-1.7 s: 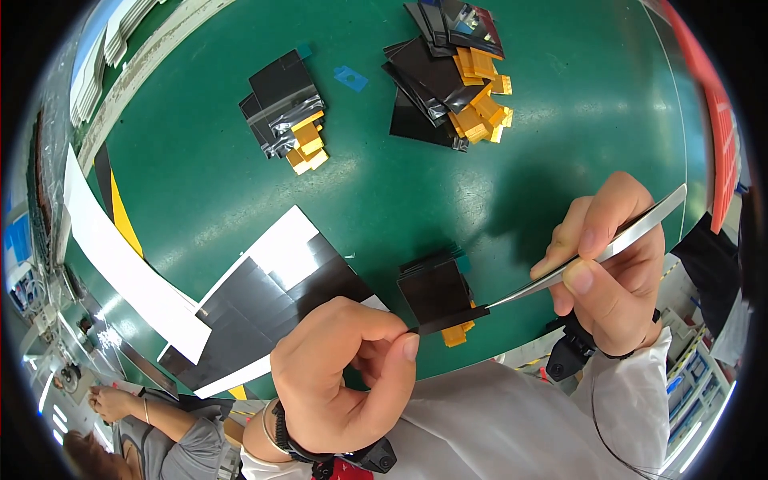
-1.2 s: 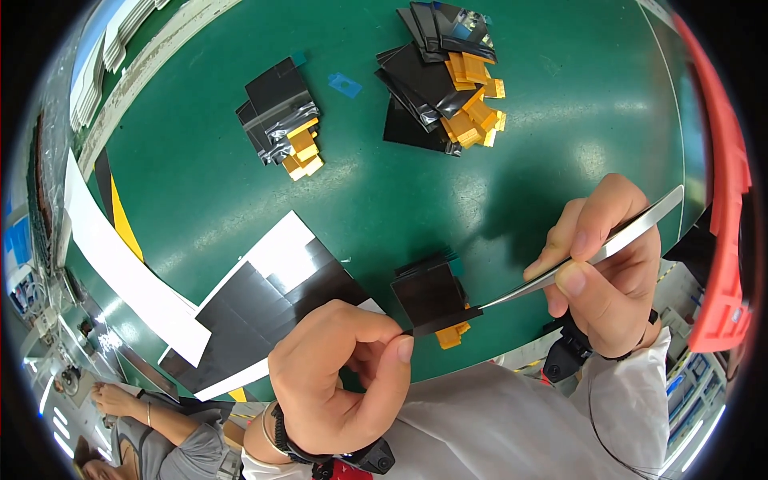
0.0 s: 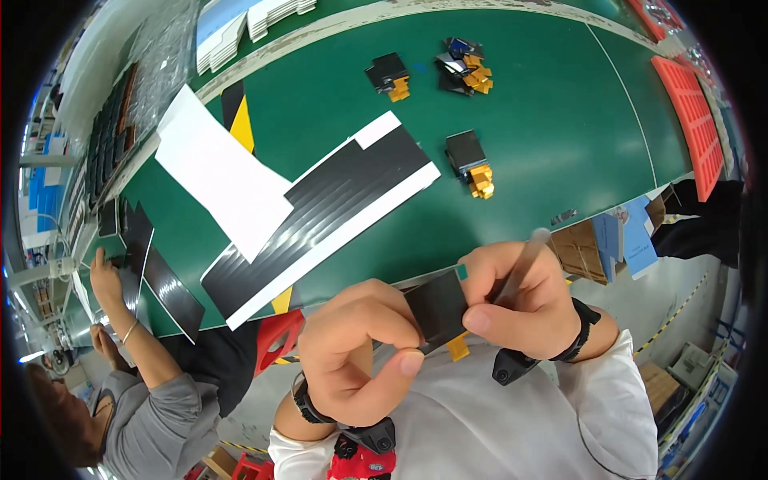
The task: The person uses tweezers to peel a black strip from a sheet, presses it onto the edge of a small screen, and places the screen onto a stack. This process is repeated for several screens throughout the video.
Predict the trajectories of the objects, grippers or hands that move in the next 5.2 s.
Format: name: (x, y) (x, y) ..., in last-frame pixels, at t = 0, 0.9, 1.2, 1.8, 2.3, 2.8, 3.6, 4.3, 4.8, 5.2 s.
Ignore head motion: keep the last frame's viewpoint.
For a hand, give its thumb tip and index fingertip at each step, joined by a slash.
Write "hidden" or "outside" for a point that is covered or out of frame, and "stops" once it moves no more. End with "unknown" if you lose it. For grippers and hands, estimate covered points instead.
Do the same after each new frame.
metal tweezers: (518, 271) (522, 330) (529, 337) (521, 326) (505, 329) (489, 303) (497, 353) (486, 319) hidden hidden
small black screen with orange cable: (437, 308) (450, 325) (458, 333) (466, 308) (448, 311) (412, 290) (415, 294) (409, 317) (407, 325) (380, 315)
black adhesive strip: (446, 337) (424, 361) (427, 370) (433, 354) (417, 353) (407, 326) (411, 336) (406, 343) (408, 346) (383, 337)
left hand: (412, 350)/(409, 345) (393, 365)/(387, 365) (395, 366)/(390, 367) (369, 358)/(364, 355) (394, 361)/(393, 349) (391, 335)/(378, 341) (391, 334)/(374, 343) (388, 349)/(371, 355) (388, 355)/(370, 359) (375, 346)/(356, 349)
right hand: (465, 323)/(482, 316) (442, 357)/(465, 352) (445, 368)/(465, 357) (442, 348)/(462, 344) (432, 350)/(451, 346) (441, 307)/(438, 293) (431, 343)/(441, 343) (425, 341)/(441, 338) unknown

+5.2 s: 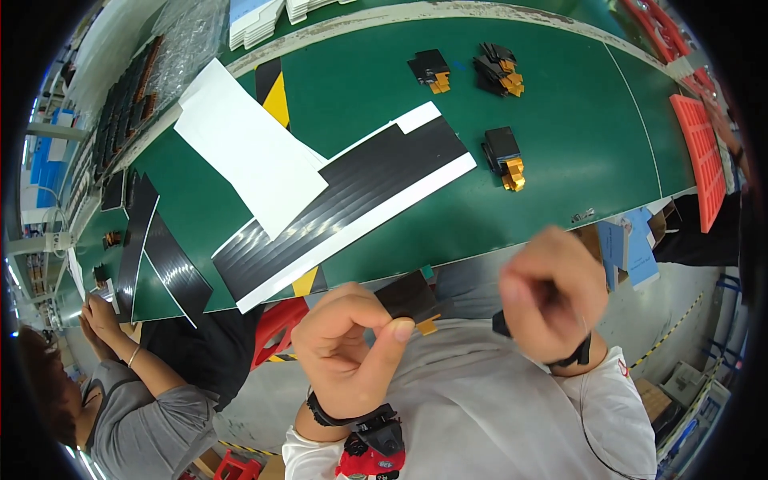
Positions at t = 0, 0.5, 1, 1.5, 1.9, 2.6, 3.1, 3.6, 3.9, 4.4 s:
metal tweezers: hidden hidden (508, 295) (498, 276) (474, 28) (546, 207) (519, 225) (477, 223) (473, 208) (428, 196)
small black screen with orange cable: (407, 300) (411, 301) (412, 288) (426, 282) (442, 45) (430, 64) stops
white backing sheet of black strips: (342, 202) (342, 202) (342, 202) (342, 202) (342, 202) (322, 231) (298, 254) (297, 274) (303, 273) hidden
left hand: (413, 325)/(393, 328) (413, 325)/(396, 329) (412, 314)/(401, 320) (452, 294)/(435, 300) (396, 274)/(383, 268) (295, 306)/(272, 283) (421, 284)/(405, 232) (386, 296)/(361, 255) (380, 279)/(352, 240) (367, 267)/(341, 238)
right hand: (490, 282)/(495, 279) (446, 317)/(446, 287) (449, 302)/(454, 308) (466, 281)/(475, 285) (465, 46)/(482, 58) (565, 191)/(524, 217) (500, 231)/(512, 216) (450, 237)/(448, 216) (445, 228)/(438, 209) (414, 223)/(416, 218)

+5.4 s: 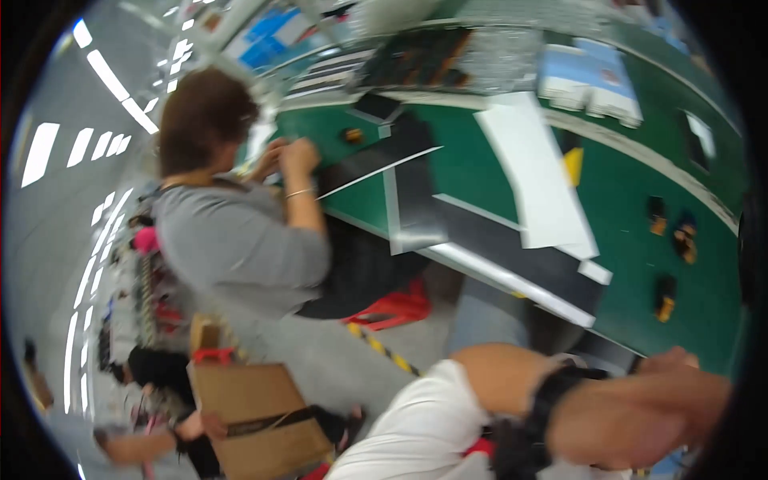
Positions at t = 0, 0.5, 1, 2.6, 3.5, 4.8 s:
metal tweezers: hidden (679, 379) (666, 344) (642, 312) (644, 309) (643, 301)
white backing sheet of black strips: (516, 258) (516, 258) (516, 258) (516, 258) (516, 258) (524, 273)
right hand: (660, 399)/(655, 387) (677, 362)/(666, 362) (656, 337)/(645, 338) (633, 310)/(640, 303) (631, 307)/(638, 297) (626, 306)/(631, 293)

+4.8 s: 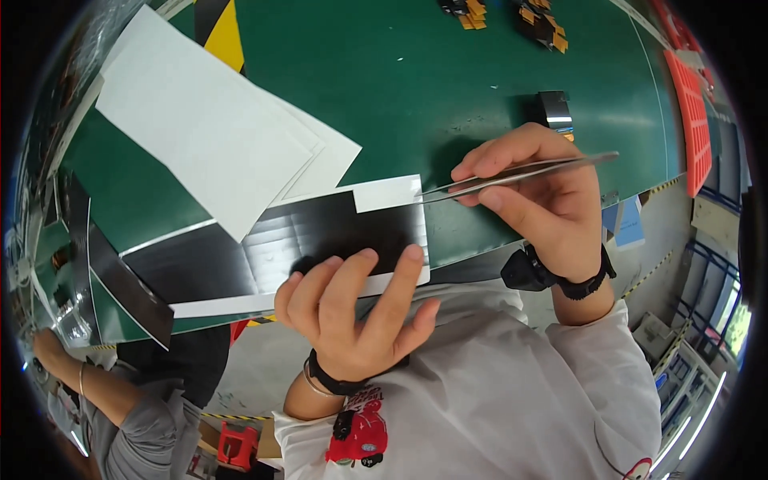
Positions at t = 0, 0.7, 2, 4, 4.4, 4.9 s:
metal tweezers: (522, 175) (511, 165) (636, 141) hidden (609, 92) (627, 103)
black adhesive strip: (390, 210) (390, 210) (550, 196) (536, 195) (557, 161) hidden
white backing sheet of black strips: (278, 252) (241, 264) stops
left hand: (429, 295)/(406, 251) (454, 286)/(415, 238) (533, 201)/(533, 195) (518, 185)/(517, 182) (525, 171)/(524, 168) (568, 177)/(553, 185)
right hand: (490, 198)/(487, 171) (485, 186)/(484, 163) (631, 150)/(623, 135) unknown

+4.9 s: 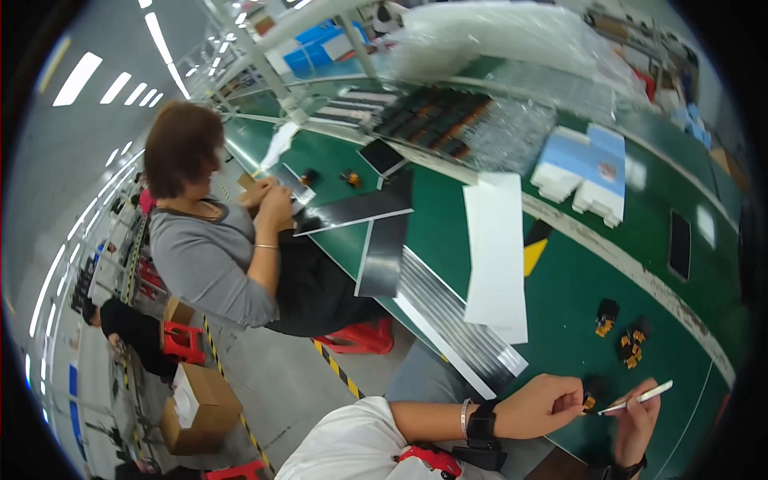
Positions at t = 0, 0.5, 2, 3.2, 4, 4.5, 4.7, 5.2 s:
metal tweezers: (637, 398) (618, 410) (633, 389) (633, 394) (633, 395) (665, 409) (599, 417) (541, 415)
small black screen with orange cable: (593, 388) (593, 388) (593, 388) (593, 388) (593, 388) (587, 385) (581, 397) (507, 410)
black adhesive strip: hidden hidden (590, 395) (589, 397) (589, 397) (579, 398) (573, 411) (493, 418)
left hand: (579, 406)/(571, 405) (550, 412)/(542, 413) (566, 394)/(563, 392) (563, 400)/(562, 396) (562, 399)/(562, 397) (570, 391)/(569, 390) (558, 406)/(558, 404) (478, 415)/(479, 410)
right hand: (632, 398)/(635, 396) (612, 411)/(618, 406) (624, 391)/(632, 380) (622, 397)/(632, 389) (620, 399)/(631, 389) (646, 413)/(651, 407) (585, 428)/(586, 422) (500, 419)/(519, 419)

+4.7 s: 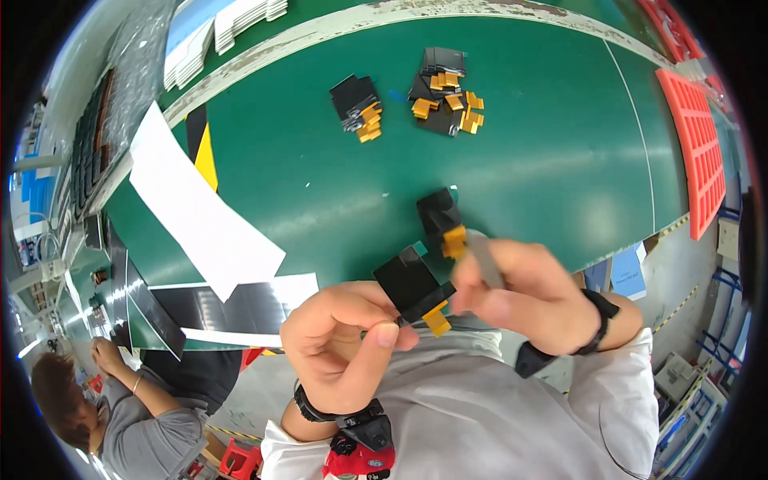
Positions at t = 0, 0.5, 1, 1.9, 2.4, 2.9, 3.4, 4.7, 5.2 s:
metal tweezers: (490, 266) (366, 373) (288, 394) (237, 364) (258, 363) (260, 347) (285, 401) (387, 65) (434, 198)
small black screen with orange cable: (410, 284) (329, 388) (273, 403) (225, 379) (226, 370) (225, 371) (226, 368) (343, 99) (276, 135)
black adhesive strip: (427, 304) (325, 409) (273, 420) (240, 389) (245, 380) (244, 380) hidden hidden hidden
left hand: (390, 324)/(385, 323) (312, 412)/(302, 411) (265, 411)/(259, 409) (233, 393)/(229, 392) (242, 382)/(238, 384) (233, 384)/(235, 387) (238, 374)/(236, 377) (276, 351)/(267, 342) (302, 350)/(295, 334)
right hand: (478, 306)/(470, 294) (330, 406)/(349, 390) (270, 416)/(288, 407) (235, 390)/(237, 385) (248, 385)/(254, 385) (255, 374)/(259, 371) (261, 369)/(240, 367) (366, 111)/(404, 124) (388, 224)/(416, 258)

